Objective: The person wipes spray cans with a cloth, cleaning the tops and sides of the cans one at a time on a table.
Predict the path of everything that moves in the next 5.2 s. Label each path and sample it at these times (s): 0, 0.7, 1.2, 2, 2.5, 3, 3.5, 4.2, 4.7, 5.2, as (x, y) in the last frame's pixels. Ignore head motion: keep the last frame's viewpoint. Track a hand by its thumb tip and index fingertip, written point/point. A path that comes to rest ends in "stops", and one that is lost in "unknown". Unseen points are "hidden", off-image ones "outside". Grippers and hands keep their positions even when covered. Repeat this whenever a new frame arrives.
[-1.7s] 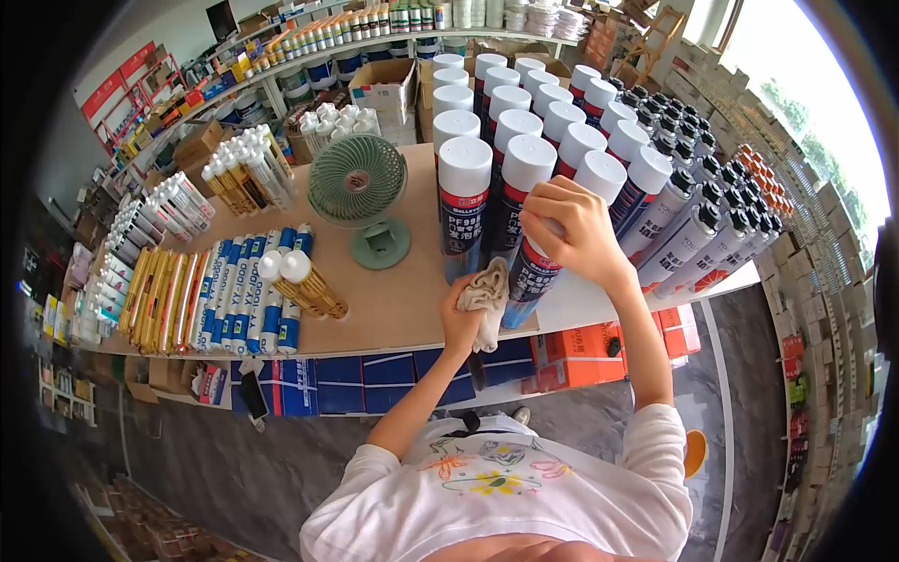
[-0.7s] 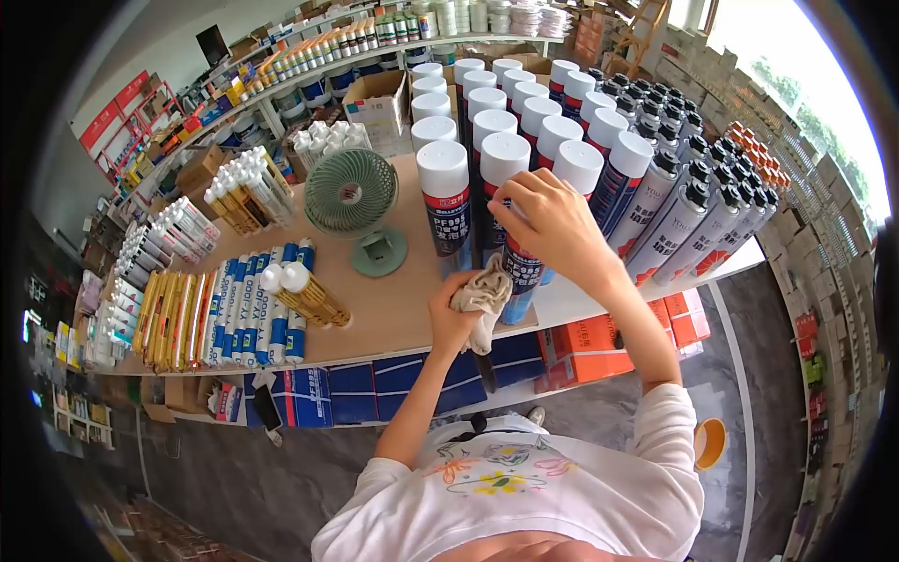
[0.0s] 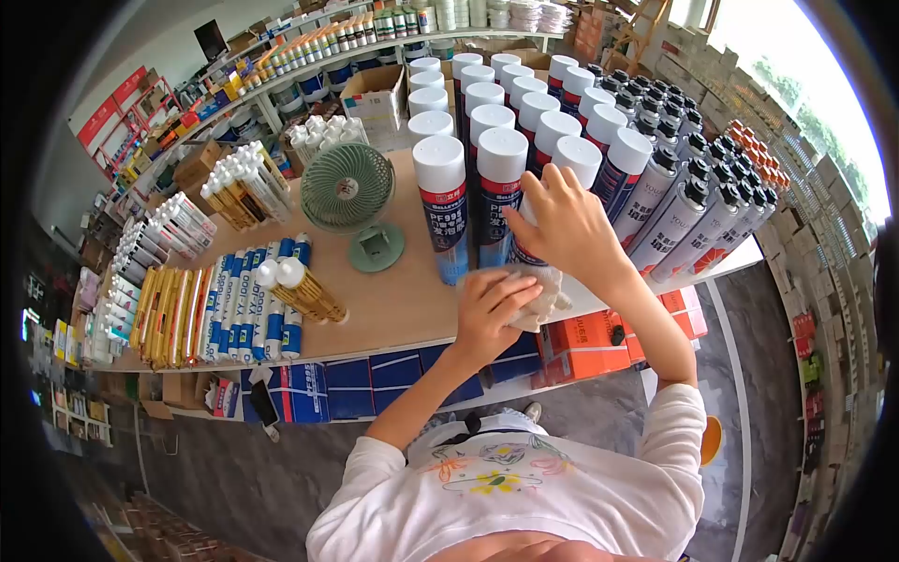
off-white cloth: (539, 295) (531, 263) (528, 266) (530, 269) (532, 290) (532, 301) (553, 277) (546, 281) stops
blue spray can with white cap: (528, 250) (527, 224) (524, 223) (531, 216) (535, 234) (534, 240) (534, 227) stops
left hand: (522, 311)/(536, 286) (529, 288)/(545, 267) (517, 287)/(527, 266) (509, 292)/(527, 267) (525, 312)/(536, 291) (522, 316)/(536, 296) (546, 303)/(559, 278) (540, 290)/(548, 275) (541, 294)/(557, 283) (545, 285)/(550, 273)
right hand: (511, 213)/(531, 189) (509, 181)/(532, 171) (508, 182)/(535, 174) (508, 228)/(547, 172) (517, 221)/(545, 178) (523, 207)/(551, 179) (516, 211)/(545, 179) (517, 208)/(551, 186) (512, 202)/(551, 183) (513, 196)/(555, 179)

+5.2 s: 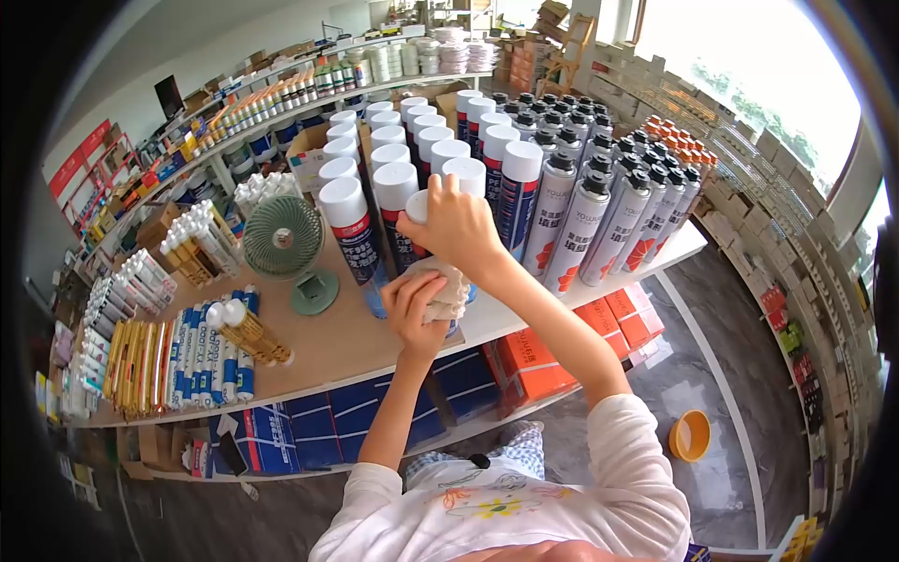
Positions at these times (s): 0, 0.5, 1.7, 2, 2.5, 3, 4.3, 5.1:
off-white cloth: (445, 291) (433, 313) (442, 306) (434, 339) (414, 342) (451, 291) (440, 292) (436, 325)
blue spray can with white cap: (427, 246) (433, 257) (435, 256) (439, 269) (444, 261) (434, 253) (421, 262) (424, 275)
left hand: (449, 296)/(445, 281) (437, 321)/(431, 308) (436, 314)/(437, 295) (431, 346)/(428, 330) (414, 350)/(406, 334) (454, 308)/(455, 288) (438, 309)/(445, 291) (436, 335)/(439, 318)
right hand: (401, 217)/(440, 197) (418, 232)/(403, 201) (404, 219)/(433, 187) (430, 225)/(408, 204) (445, 331)/(458, 293) (433, 327)/(454, 293) (437, 221)/(420, 209) (431, 233)/(423, 208)

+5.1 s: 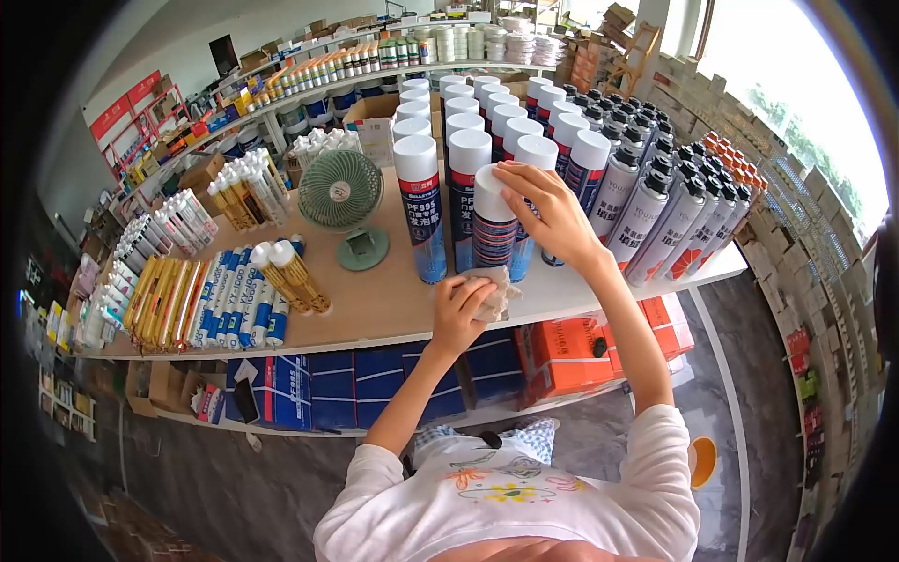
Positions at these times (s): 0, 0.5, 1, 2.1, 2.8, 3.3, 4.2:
off-white cloth: (492, 291) (490, 252) (516, 291) (512, 276) (453, 301) (436, 293) (436, 293)
blue spray can with white cap: (493, 236) (517, 246) (519, 237) (514, 228) (512, 249) (513, 244) (524, 235)
left hand: (486, 303)/(494, 285) (485, 261)/(486, 239) (506, 307)/(523, 290) (512, 299)/(523, 280) (452, 309)/(457, 286) (514, 272)/(484, 212) (538, 240)/(484, 188)
right hand: (506, 196)/(501, 172) (524, 209)/(532, 178) (520, 205)/(531, 176) (510, 196)/(527, 181) (510, 196)/(528, 179) (509, 198)/(529, 176) (530, 272)/(558, 235)

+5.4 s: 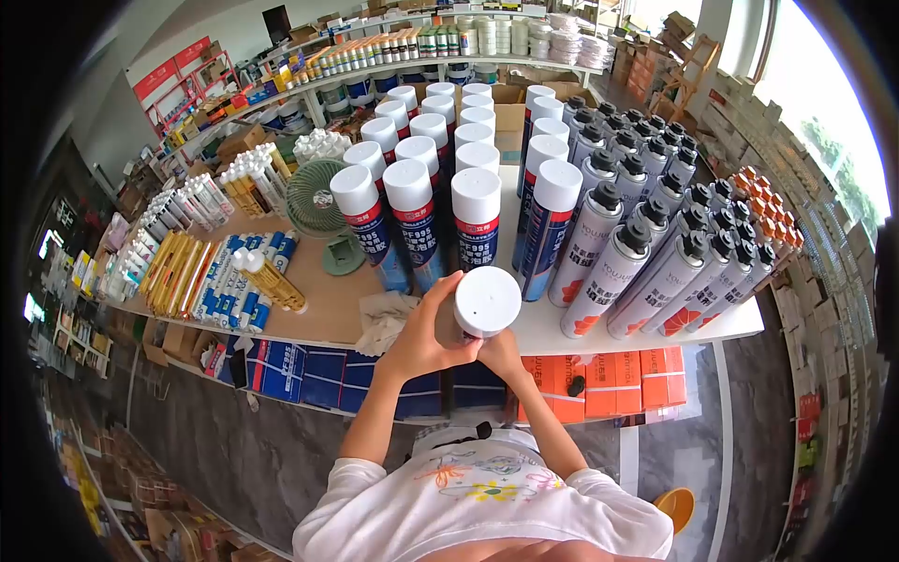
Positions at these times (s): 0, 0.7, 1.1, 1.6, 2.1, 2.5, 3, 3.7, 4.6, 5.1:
off-white cloth: (382, 322) (382, 322) (382, 322) (407, 319) (431, 248) (458, 272) (447, 262) (414, 311) (405, 316) (400, 318)
blue spray can with white cap: (485, 318) (458, 284) (459, 282) (449, 281) (438, 305) (441, 319) (435, 310) (452, 291) (454, 280) (460, 280)
left hand: (477, 347)/(454, 272) (462, 295)/(411, 226) (406, 335)/(392, 285) (400, 331)/(395, 303) (407, 250)/(438, 220) (430, 263)/(463, 239) (419, 261)/(456, 237) (404, 324)/(416, 296) (461, 304)/(412, 213) (489, 287)/(422, 211)
right hand: (457, 349)/(479, 312) (448, 342)/(476, 287) (448, 315)/(475, 269) (430, 265)/(456, 214) (406, 296)/(431, 240) (411, 297)/(434, 249) (403, 300)/(433, 251) (422, 285)/(462, 234) (453, 274)/(494, 223) (464, 330)/(490, 297)

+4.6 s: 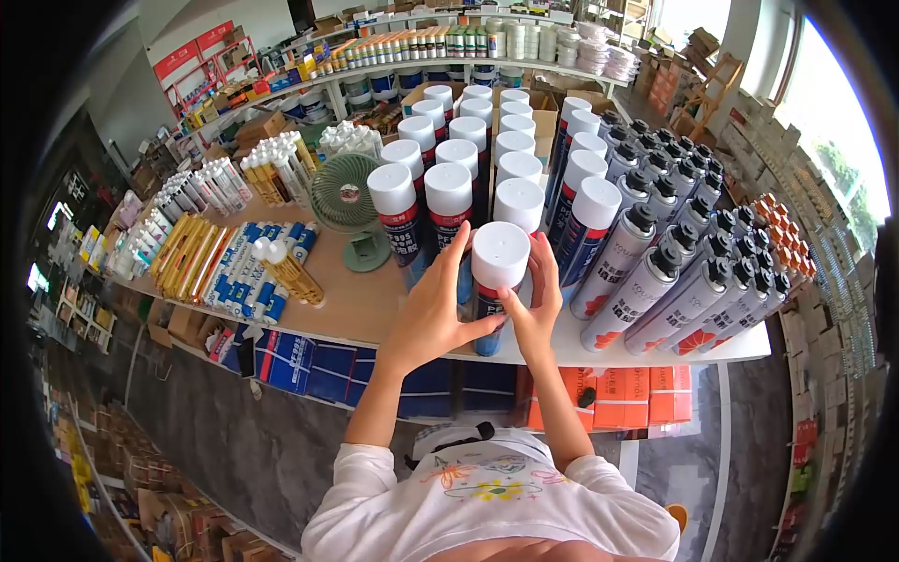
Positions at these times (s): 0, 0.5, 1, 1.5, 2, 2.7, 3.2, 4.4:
blue spray can with white cap: (494, 291) (493, 290) (506, 308) (649, 183) (637, 76) (605, 52) (588, 34) (557, 82)
left hand: (500, 315)/(461, 221) (526, 300)/(467, 218) (535, 321)/(505, 273) (655, 265)/(657, 156) (719, 133)/(720, 0) (677, 72)/outside (619, 32)/outside (579, 46)/outside
right hand: (492, 284)/(535, 236) (491, 338)/(518, 307) (488, 356)/(511, 321) (560, 264)/(607, 226) (557, 135)/(602, 102) (556, 105)/(588, 67) (560, 93)/(590, 59) (551, 77)/(565, 65)

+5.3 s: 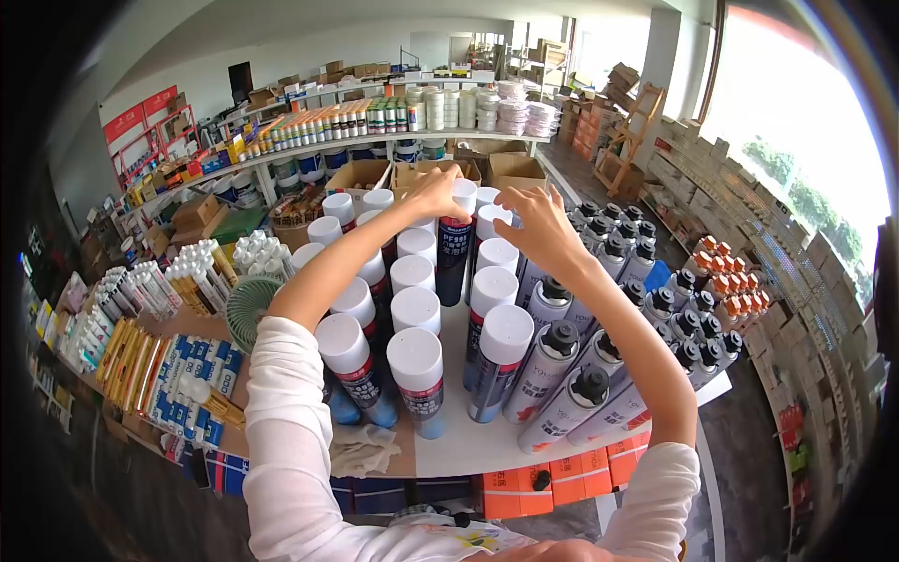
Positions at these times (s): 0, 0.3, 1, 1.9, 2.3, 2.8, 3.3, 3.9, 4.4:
off-white cloth: (362, 450) (362, 450) (362, 450) (362, 450) (362, 450) (362, 450) (362, 450) (374, 451) (381, 449)
blue spray can with white cap: (497, 365) (497, 365) (497, 365) (497, 365) (497, 365) (502, 361) (487, 424) (456, 442) (443, 449)
left hand: (467, 220)/(456, 180) (462, 231)/(453, 189) (459, 223)/(454, 200) (494, 366)/(514, 314) (508, 419)/(459, 371) (502, 407)/(473, 368) (470, 467)/(451, 423) (369, 471)/(363, 420) (354, 462)/(358, 436)
right hand: (497, 226)/(500, 204) (521, 243)/(524, 229) (545, 275)/(548, 262) (520, 407)/(519, 391) (506, 438)/(507, 426) (492, 448)/(496, 437) (459, 449)/(509, 421) (431, 445)/(500, 407) (434, 429)/(484, 409)

